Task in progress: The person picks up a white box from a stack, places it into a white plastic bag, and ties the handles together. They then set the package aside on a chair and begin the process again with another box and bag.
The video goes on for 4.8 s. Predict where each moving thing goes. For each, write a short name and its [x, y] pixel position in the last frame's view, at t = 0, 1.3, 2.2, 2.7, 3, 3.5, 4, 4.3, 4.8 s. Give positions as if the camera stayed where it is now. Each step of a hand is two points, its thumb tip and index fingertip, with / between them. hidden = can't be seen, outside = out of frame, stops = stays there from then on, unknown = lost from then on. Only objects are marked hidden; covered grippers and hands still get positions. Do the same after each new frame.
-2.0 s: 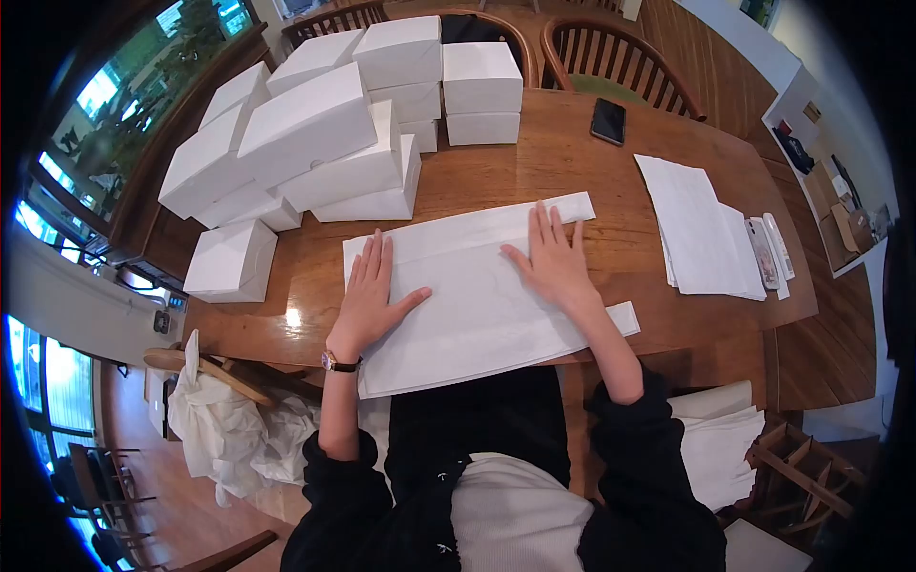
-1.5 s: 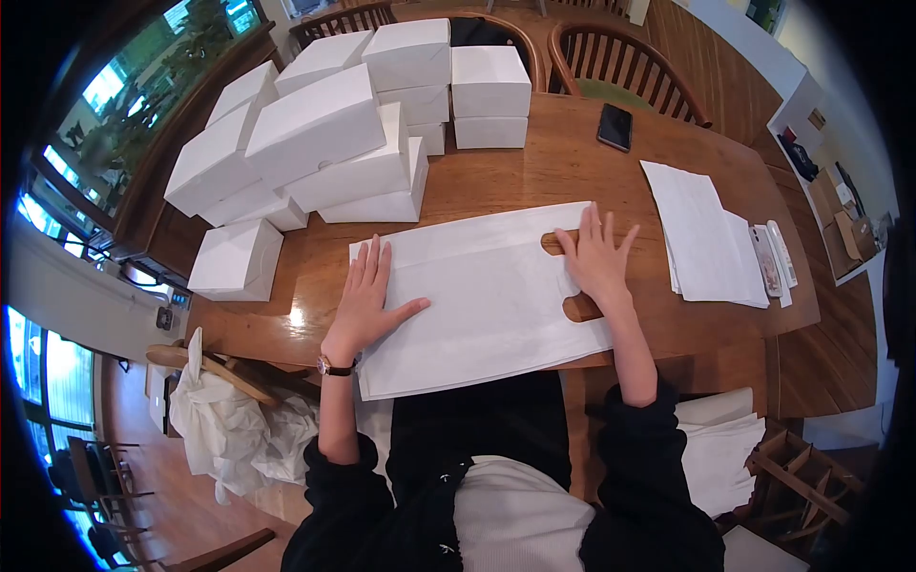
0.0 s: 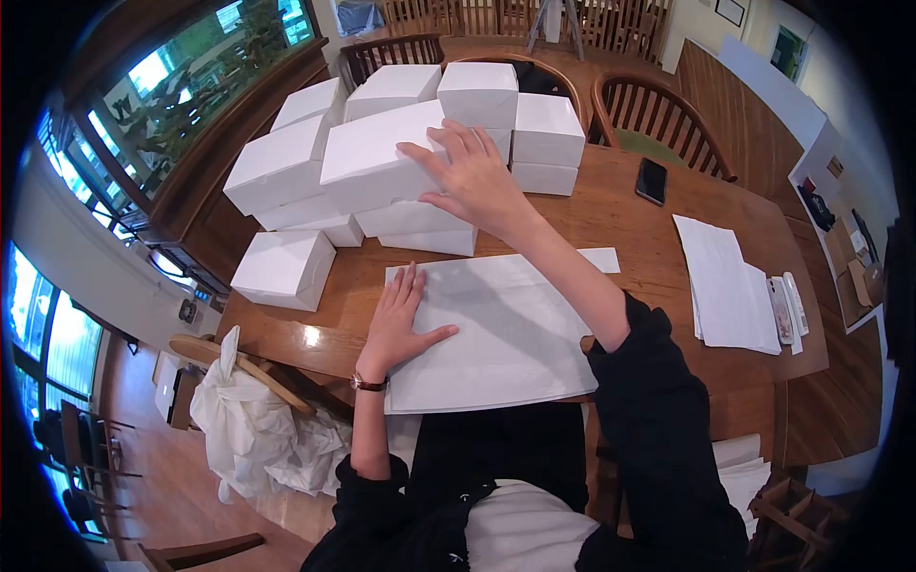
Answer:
white plastic bag: [490, 332] [490, 332] [490, 332] [471, 346] [470, 345] [491, 360] [524, 360] [585, 332] [573, 286]
white cardboard box: [384, 154] [606, 218] [640, 236] [653, 236] stops
right hand: [423, 199]/[405, 147] [628, 264]/[654, 221] [646, 289]/[654, 255] [628, 334]/[623, 331] [609, 356]/[604, 352] [581, 375]/[581, 323] [605, 361]/[597, 324] [671, 351]/[668, 319] [636, 346]/[644, 311]

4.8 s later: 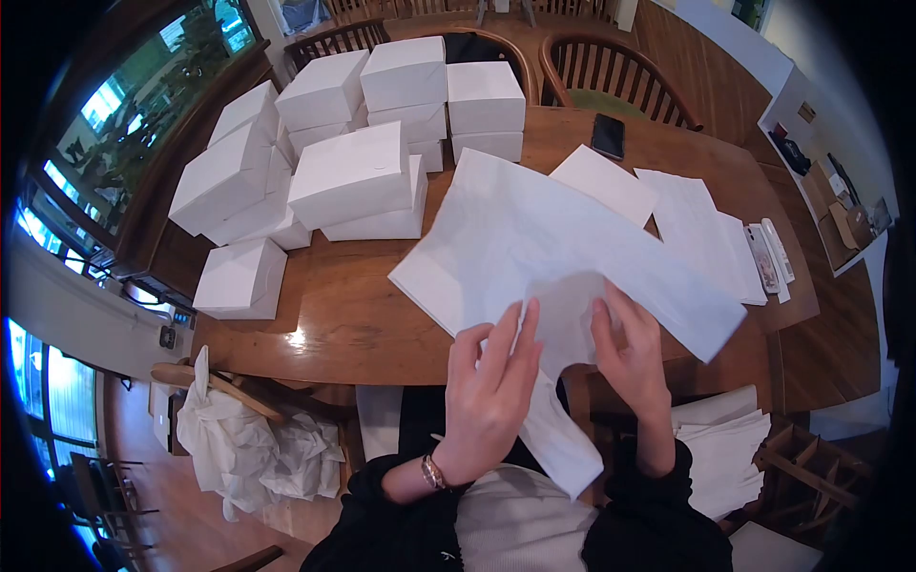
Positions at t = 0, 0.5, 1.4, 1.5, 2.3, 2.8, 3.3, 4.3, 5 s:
white plastic bag: [522, 257] [495, 288] [502, 277] [459, 240] stops
white cardboard box: [607, 183] [607, 183] [637, 204] [630, 226] [536, 266] [568, 261] [554, 262] [523, 285] [515, 322]
left hand: [527, 350]/[537, 306] [524, 354]/[552, 310] [566, 371]/[584, 333] [577, 371]/[582, 300] [569, 355]/[480, 260] [557, 361]/[462, 273] [512, 326]/[461, 276] [560, 389]/[427, 294] [573, 427]/[418, 308]
right hand: [596, 317]/[600, 276] [666, 276]/[667, 261] [677, 215]/[653, 188] [674, 237]/[645, 207] [565, 341]/[603, 240] [600, 290]/[610, 241] [603, 294]/[616, 248] [596, 291]/[564, 281] [536, 374]/[566, 325]

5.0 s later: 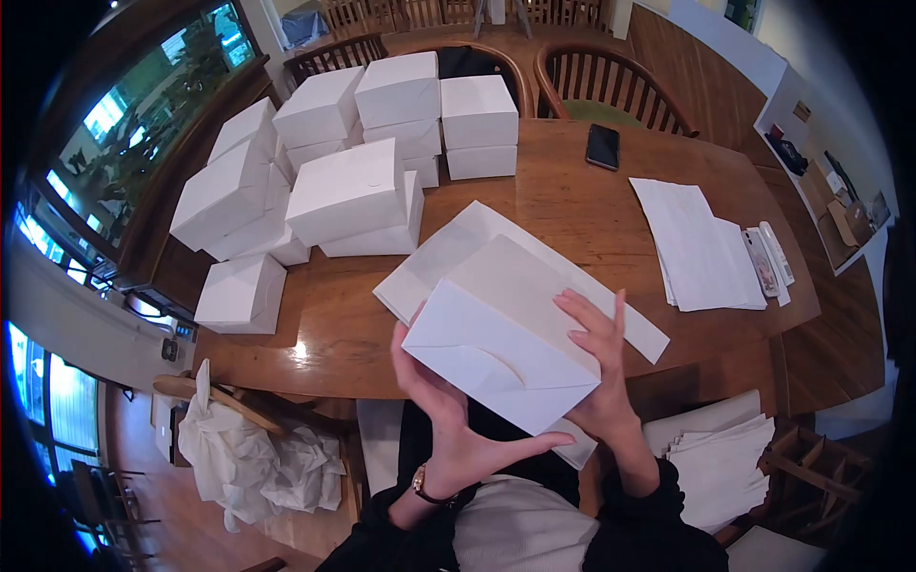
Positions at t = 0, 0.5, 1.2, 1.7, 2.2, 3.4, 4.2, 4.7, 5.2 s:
white plastic bag: [451, 255] [451, 255] [451, 255] [451, 255] [451, 255] [451, 255] [489, 316] [498, 310] [497, 313]
white cardboard box: [504, 336] [510, 351] [489, 381] [515, 365] [520, 366] [630, 277] [676, 286] [680, 290] [673, 398]
left hand: [566, 439]/[409, 323] [463, 396]/[455, 362] [453, 377]/[415, 313] [458, 374]/[415, 321] [493, 410]/[461, 346] [587, 373]/[610, 356] [564, 382]/[556, 363] [549, 363]/[565, 353] [546, 355]/[569, 321]
right hand: [531, 386]/[557, 338] [553, 375]/[603, 336] [529, 429]/[572, 335] [559, 380]/[596, 300] [572, 380]/[591, 322] [683, 310]/[660, 291] [714, 323]/[696, 306] [722, 331]/[700, 311] [694, 390]/[671, 369]

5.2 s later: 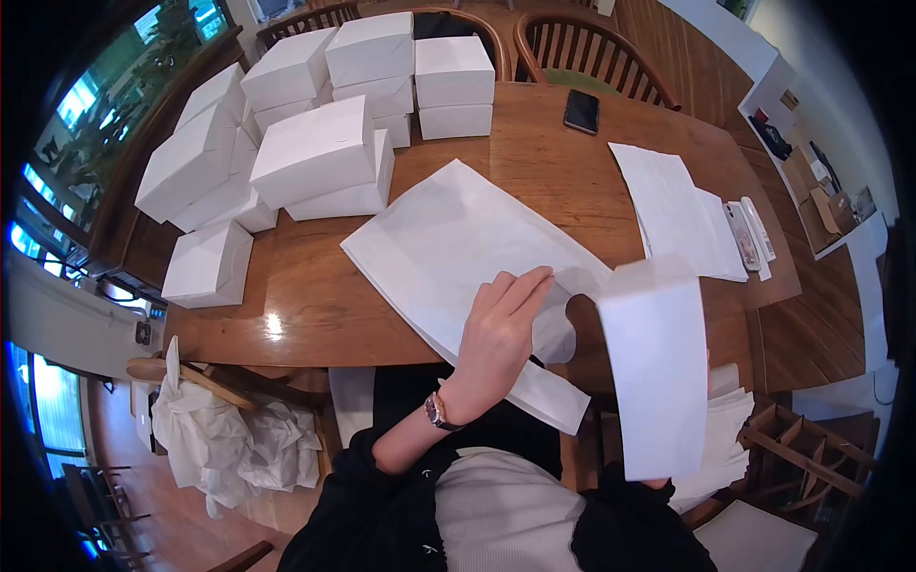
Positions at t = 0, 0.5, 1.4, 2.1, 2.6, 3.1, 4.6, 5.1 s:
white plastic bag: [469, 265] [470, 250] [465, 263] [486, 269] [519, 283] [546, 280] [546, 291] [553, 299]
white cardboard box: [655, 365] [610, 364] [598, 337] [558, 307] hidden hidden [493, 291] [492, 306]
left hand: [522, 315]/[547, 278] [502, 338]/[550, 261] [527, 353]/[571, 281] [555, 390]/[603, 323] [598, 430]/[654, 361] [471, 248]/[453, 171] [438, 254]/[447, 265] [446, 293]/[466, 263]
right hand: [677, 357]/[652, 335] [672, 340]/[647, 325] [631, 329]/[624, 297] [613, 314]/[597, 303] [589, 350]/[575, 348] [600, 328]/[585, 325] [582, 291]/[574, 289] [580, 295]/[575, 294]

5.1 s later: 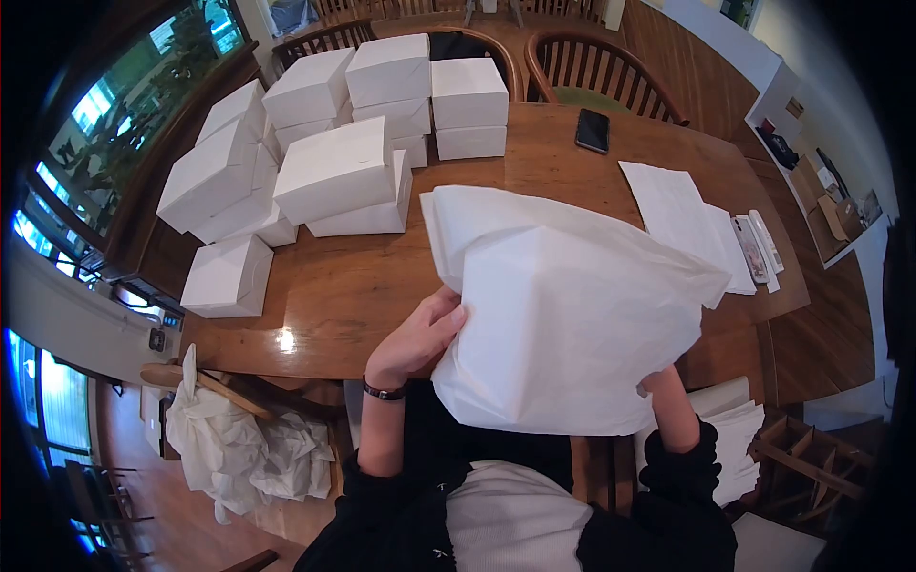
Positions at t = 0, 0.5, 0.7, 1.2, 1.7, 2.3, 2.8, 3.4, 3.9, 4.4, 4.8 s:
white plastic bag: [565, 315] [568, 321] [540, 311] [539, 319] [549, 305] [560, 269] [583, 270] [554, 288] [532, 263] [520, 275] [532, 262]
left hand: [465, 309]/[483, 280] [447, 347]/[480, 308] [405, 333]/[441, 302] [393, 339]/[434, 304] [417, 317]/[455, 298] [438, 299]/[446, 274] [507, 359]/[453, 275] [563, 449]/[542, 434] [495, 384]/[495, 357] [542, 387]/[537, 365] [572, 387]/[576, 363]
right hand: [591, 311]/[587, 310] [598, 336]/[598, 332] [622, 332]/[622, 327] [632, 319]/[631, 280] [620, 274]/[611, 263] [634, 222]/[634, 219] [659, 262]/[661, 249] [612, 304]/[619, 326] [615, 339]/[640, 338] [519, 304]/[503, 271] [517, 357]/[485, 316]

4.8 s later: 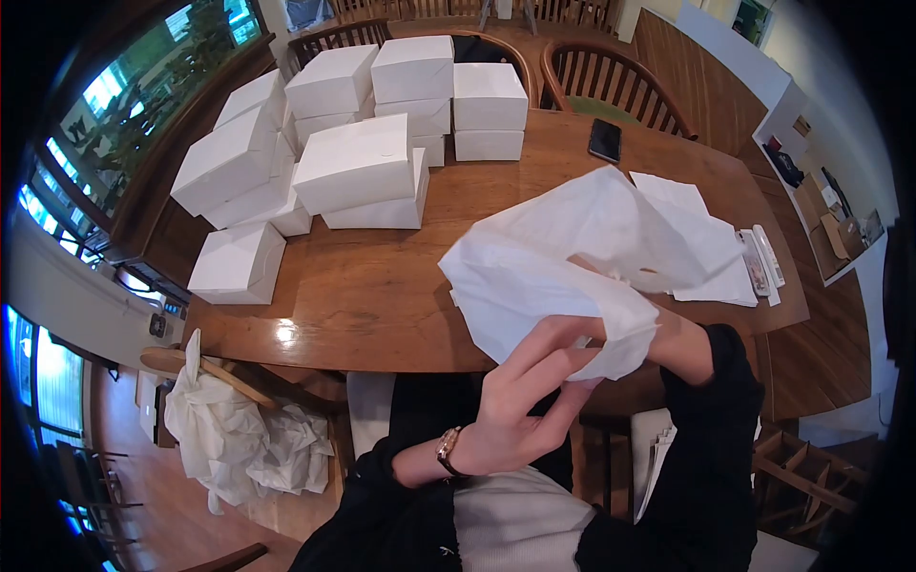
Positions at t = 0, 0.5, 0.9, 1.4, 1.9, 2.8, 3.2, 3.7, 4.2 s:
white plastic bag: [558, 257] [545, 231] [548, 213] [551, 230] [554, 230] [561, 206] [560, 202] [580, 195] [555, 198]
white cardboard box: hidden hidden hidden hidden hidden [566, 221] [566, 221] [596, 228] [556, 216]
left hand: [592, 377]/[598, 353] [582, 333]/[595, 292] [514, 275]/[511, 238] [507, 338]/[533, 308] [512, 312]/[524, 293] [433, 263]/[425, 250] [641, 339]/[652, 270] [595, 241]/[565, 246] [541, 275]/[530, 256]
right hand: [539, 348]/[509, 308] [517, 304]/[489, 272] [530, 294]/[501, 254] [526, 300]/[521, 268] [517, 292]/[516, 263] [586, 293]/[591, 249] [588, 305]/[586, 300] [608, 316]/[608, 316] [604, 296]/[597, 295]

